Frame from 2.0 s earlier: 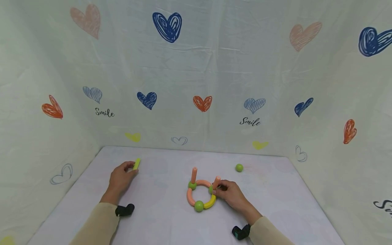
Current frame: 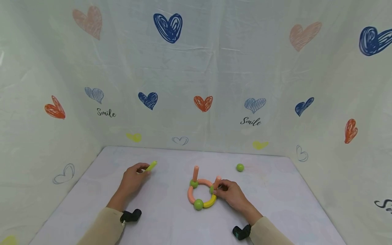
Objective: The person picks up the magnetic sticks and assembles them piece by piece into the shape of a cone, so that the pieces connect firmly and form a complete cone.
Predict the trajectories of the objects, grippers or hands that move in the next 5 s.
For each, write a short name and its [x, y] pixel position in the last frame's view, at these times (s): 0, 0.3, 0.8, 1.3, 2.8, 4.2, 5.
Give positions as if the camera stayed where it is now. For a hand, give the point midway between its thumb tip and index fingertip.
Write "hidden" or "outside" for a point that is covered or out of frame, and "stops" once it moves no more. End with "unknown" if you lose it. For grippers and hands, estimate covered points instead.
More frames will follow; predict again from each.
lime green magnetic stick: [150, 167] [160, 170] [178, 176] [194, 187] [198, 193] [190, 189] [189, 188]
pink magnetic stick: [217, 182] [217, 182] [217, 183] [217, 183] [218, 185] [212, 193] [212, 193]
left hand: [146, 171] [156, 173] [176, 181] [192, 193] [196, 203] [187, 198] [186, 199]
right hand: [211, 191] [212, 191] [212, 191] [212, 191] [213, 193] [212, 202] [215, 197]

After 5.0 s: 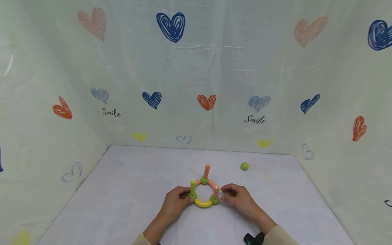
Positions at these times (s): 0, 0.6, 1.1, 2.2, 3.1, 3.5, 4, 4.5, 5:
green magnetic ball: [244, 166] [244, 166] [244, 166] [244, 166] [240, 164] [236, 163] [230, 161] [222, 158] [211, 159]
right hand: [219, 196] [235, 175] [243, 164] [243, 167] [239, 165] [235, 164] [229, 162] [221, 159] [209, 160]

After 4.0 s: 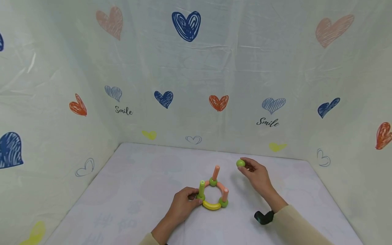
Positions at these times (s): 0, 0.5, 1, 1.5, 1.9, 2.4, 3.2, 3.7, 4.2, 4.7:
green magnetic ball: [241, 164] [233, 160] [222, 160] [219, 163] [219, 164] [218, 165] [215, 167] [213, 171] stops
left hand: [199, 199] [199, 199] [199, 199] [199, 199] [200, 198] [201, 191] [207, 185] stops
right hand: [239, 165] [231, 161] [220, 161] [217, 164] [217, 165] [216, 166] [213, 169] [210, 173] stops

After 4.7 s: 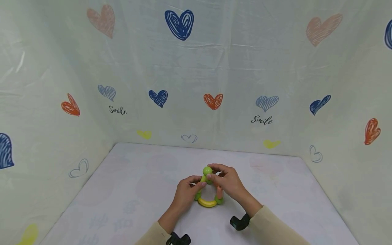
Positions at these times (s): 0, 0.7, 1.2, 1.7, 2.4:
left hand: [204, 183] [200, 169] [208, 172] [209, 172] [211, 174]
right hand: [205, 173] [220, 184] [216, 192] [213, 188] [213, 189]

